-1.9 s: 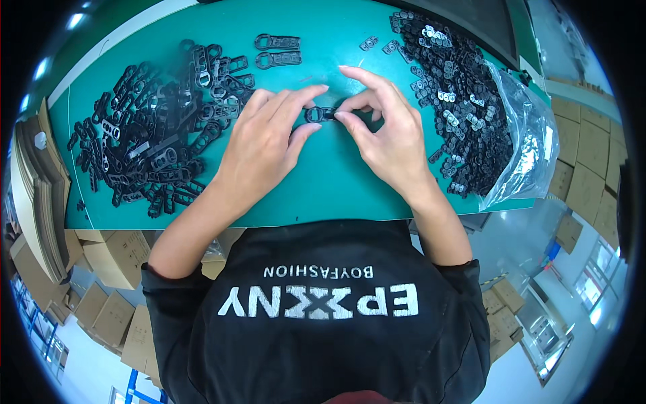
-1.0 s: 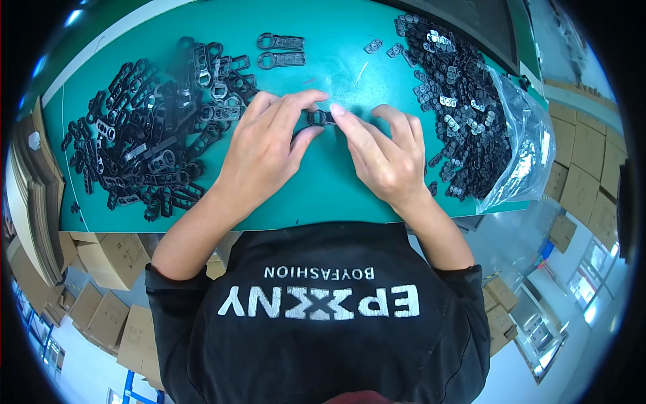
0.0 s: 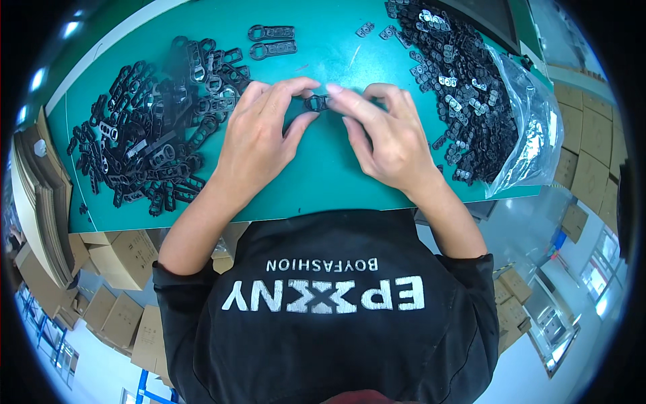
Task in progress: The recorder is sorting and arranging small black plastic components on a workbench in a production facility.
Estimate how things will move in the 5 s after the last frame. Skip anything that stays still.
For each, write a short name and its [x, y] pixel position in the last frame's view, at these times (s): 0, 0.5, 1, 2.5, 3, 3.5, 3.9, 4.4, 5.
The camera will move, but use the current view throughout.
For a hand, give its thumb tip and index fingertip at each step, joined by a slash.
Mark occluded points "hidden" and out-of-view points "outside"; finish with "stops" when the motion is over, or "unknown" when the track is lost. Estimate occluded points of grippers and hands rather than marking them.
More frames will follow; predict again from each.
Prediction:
black plastic frame with ring end: [320, 103] [319, 103] [317, 103] [308, 74] stops
black plastic frame with ring end: hidden hidden hidden [240, 89] [324, 128] [338, 164] [344, 150] [331, 130] [335, 130]
small black button insert: [326, 102] [326, 102] hidden [317, 74] stops
small black button insert: hidden hidden hidden [363, 70] [380, 121] [394, 135] [381, 137] [339, 129] [343, 129]
left hand: [309, 115]/[314, 81] [309, 115]/[315, 85] [309, 116]/[313, 85] [230, 104]/[226, 85] [303, 155]/[314, 124] [307, 146]/[346, 131] [326, 154]/[360, 125] [323, 143]/[344, 97] [327, 144]/[343, 102]
right hand: [352, 118]/[329, 83] [356, 117]/[335, 85] [350, 118]/[324, 88] [371, 68]/[353, 15] [386, 125]/[394, 74] [400, 138]/[416, 90] [390, 141]/[402, 89] [354, 129]/[345, 76] [364, 145]/[344, 125]

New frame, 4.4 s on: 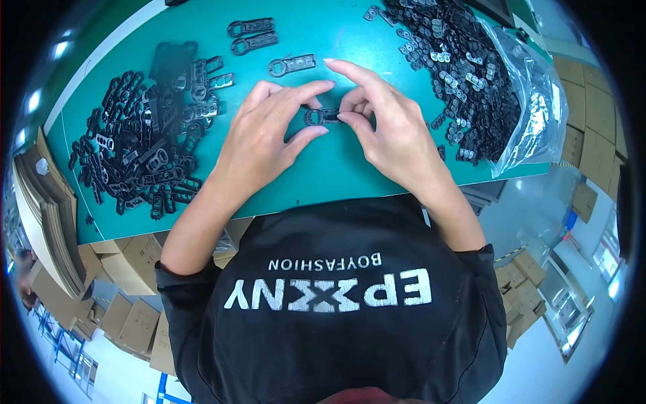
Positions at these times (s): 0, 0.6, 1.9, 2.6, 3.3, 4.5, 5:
black plastic frame with ring end: [323, 117] [327, 117] [303, 73] stops
black plastic frame with ring end: hidden hidden [201, 111] [314, 122] stops
small black button insert: [332, 116] [335, 115] [312, 72] stops
small black button insert: hidden hidden [343, 38] [355, 124] [325, 116] stops
left hand: [317, 131]/[333, 82] [321, 133]/[332, 87] [199, 111]/[189, 82] [302, 137]/[307, 106] [304, 132]/[312, 99] [305, 133]/[311, 119] [302, 133]/[312, 123]
right hand: [347, 114]/[331, 60] [360, 130]/[335, 111] [358, 36]/outside [363, 127]/[360, 75] [342, 115]/[315, 72] [356, 130]/[331, 105] [354, 141]/[332, 104]

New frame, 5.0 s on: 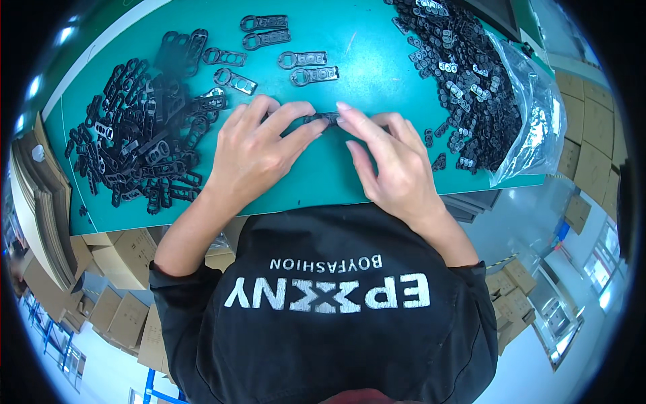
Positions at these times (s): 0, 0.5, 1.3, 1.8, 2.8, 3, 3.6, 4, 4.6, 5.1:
black plastic frame with ring end: [323, 119] [336, 122] [328, 91] [321, 85] stops
black plastic frame with ring end: [235, 81] [235, 81] [235, 81] [237, 83] [311, 136] [317, 138] [312, 140] [308, 139] [323, 113] [325, 92]
black plastic frame with ring end: [224, 58] [224, 58] [224, 58] [224, 58] [224, 58] [224, 58] [224, 58] [224, 58] [224, 58] [237, 75]
small black button insert: [332, 118] [346, 125] [339, 92] [331, 85] stops
small black button insert: hidden hidden hidden [413, 60] [351, 113] [349, 117] [319, 140] [325, 129] [333, 114] [335, 91]
left hand: [306, 134]/[317, 124] [295, 133]/[320, 123] [298, 103]/[309, 93] [226, 87]/[236, 68] [297, 148]/[307, 122] [311, 149]/[321, 117] [309, 149]/[311, 121] [309, 146]/[309, 121] [311, 124]/[313, 111] [247, 67]/[250, 54]
right hand: [358, 145]/[341, 107] [412, 114]/[418, 72] [433, 64]/[430, 29] [420, 60]/[404, 18] [355, 118]/[356, 64] [358, 121]/[356, 64] [346, 145]/[319, 115] [341, 153]/[316, 134] [434, 59]/[435, 27] [392, 40]/[400, 35]

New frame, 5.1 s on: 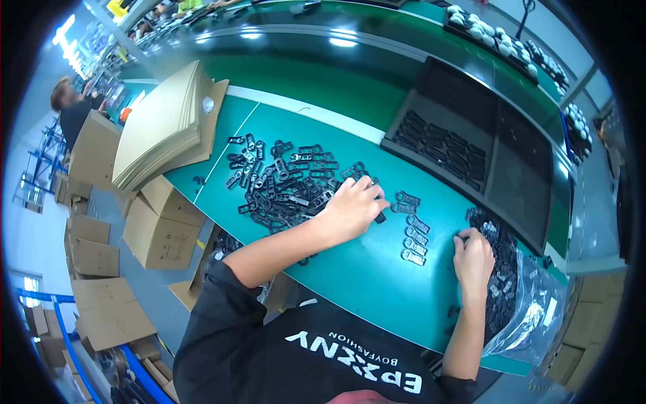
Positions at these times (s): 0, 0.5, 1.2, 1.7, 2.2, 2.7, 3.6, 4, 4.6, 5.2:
black plastic frame with ring end: [376, 213] [371, 205] [399, 277] [399, 276] [399, 277] [397, 277] [397, 278] [397, 277] [395, 278] [399, 260]
small black button insert: hidden [443, 248] [418, 280] [401, 281] [400, 283] [399, 281] [401, 283] [399, 281] [397, 281] [403, 263]
left hand: [378, 211]/[384, 205] [363, 204]/[377, 197] [379, 281]/[400, 269] [385, 283]/[405, 266] [385, 283]/[399, 268] [384, 283]/[398, 269] [386, 282]/[397, 269] [386, 282]/[397, 269] [385, 281]/[397, 270] [387, 266]/[393, 260]
right hand: [457, 238]/[464, 236] [443, 253]/[445, 245] [423, 284]/[431, 264] [403, 284]/[416, 259] [404, 289]/[417, 266] [402, 285]/[416, 259] [402, 293]/[425, 266] [406, 284]/[424, 256] [401, 298]/[407, 278] [466, 274]/[474, 256]

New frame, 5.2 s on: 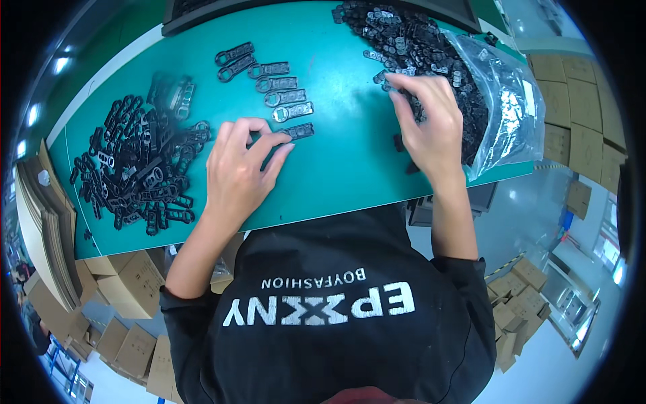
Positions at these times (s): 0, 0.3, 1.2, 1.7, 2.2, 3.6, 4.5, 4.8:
black plastic frame with ring end: [294, 132] [298, 111] [294, 105] stops
black plastic frame with ring end: hidden hidden [233, 131] [295, 162] [302, 149] [302, 142] [305, 116] [305, 116]
black plastic frame with ring end: hidden hidden hidden hidden hidden hidden [238, 120] [290, 159]
small black button insert: [303, 130] [305, 110] [302, 103] stops
small black button insert: hidden hidden [327, 89] [342, 127] [312, 148] [310, 140] [314, 114] [314, 114]
left hand: [286, 148]/[285, 137] [291, 124]/[287, 112] [234, 126]/[242, 109] [282, 168]/[299, 144] [294, 164]/[295, 135] [292, 159]/[291, 145] [235, 128]/[237, 100] [288, 171]/[292, 142]
right hand: [395, 96]/[392, 69] [380, 75]/[362, 53] [353, 102]/[328, 83] [354, 128]/[338, 96] [324, 146]/[313, 108] [385, 118]/[389, 84] [390, 108]/[390, 74] [395, 102]/[387, 69]

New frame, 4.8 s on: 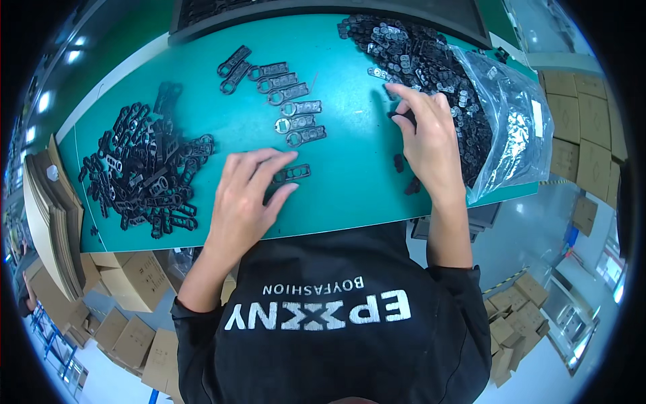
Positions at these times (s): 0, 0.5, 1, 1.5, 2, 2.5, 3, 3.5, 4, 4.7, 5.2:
black plastic frame with ring end: [291, 174] [296, 174] [301, 174] [295, 176] [296, 176] [296, 176] [296, 175] [309, 138] stops
black plastic frame with ring end: hidden hidden hidden hidden hidden hidden hidden hidden [203, 139] [240, 150] [239, 154]
black plastic frame with ring end: hidden hidden hidden hidden hidden hidden hidden hidden hidden [247, 163] [300, 178]
small black button insert: [394, 115] [345, 152] [304, 185] [296, 176] [296, 176] [301, 174] [304, 174] [316, 137] stops
small black button insert: hidden hidden hidden hidden hidden hidden hidden [379, 101] [360, 122] [346, 151] [303, 191]
right hand: [399, 119]/[391, 86] [346, 152]/[349, 108] [314, 185]/[314, 148] [315, 173]/[296, 141] [320, 175]/[289, 154] [320, 186]/[294, 172] [377, 135]/[376, 106] [384, 107]/[384, 71] [363, 127]/[353, 87] [350, 154]/[341, 120] [304, 189]/[298, 158]

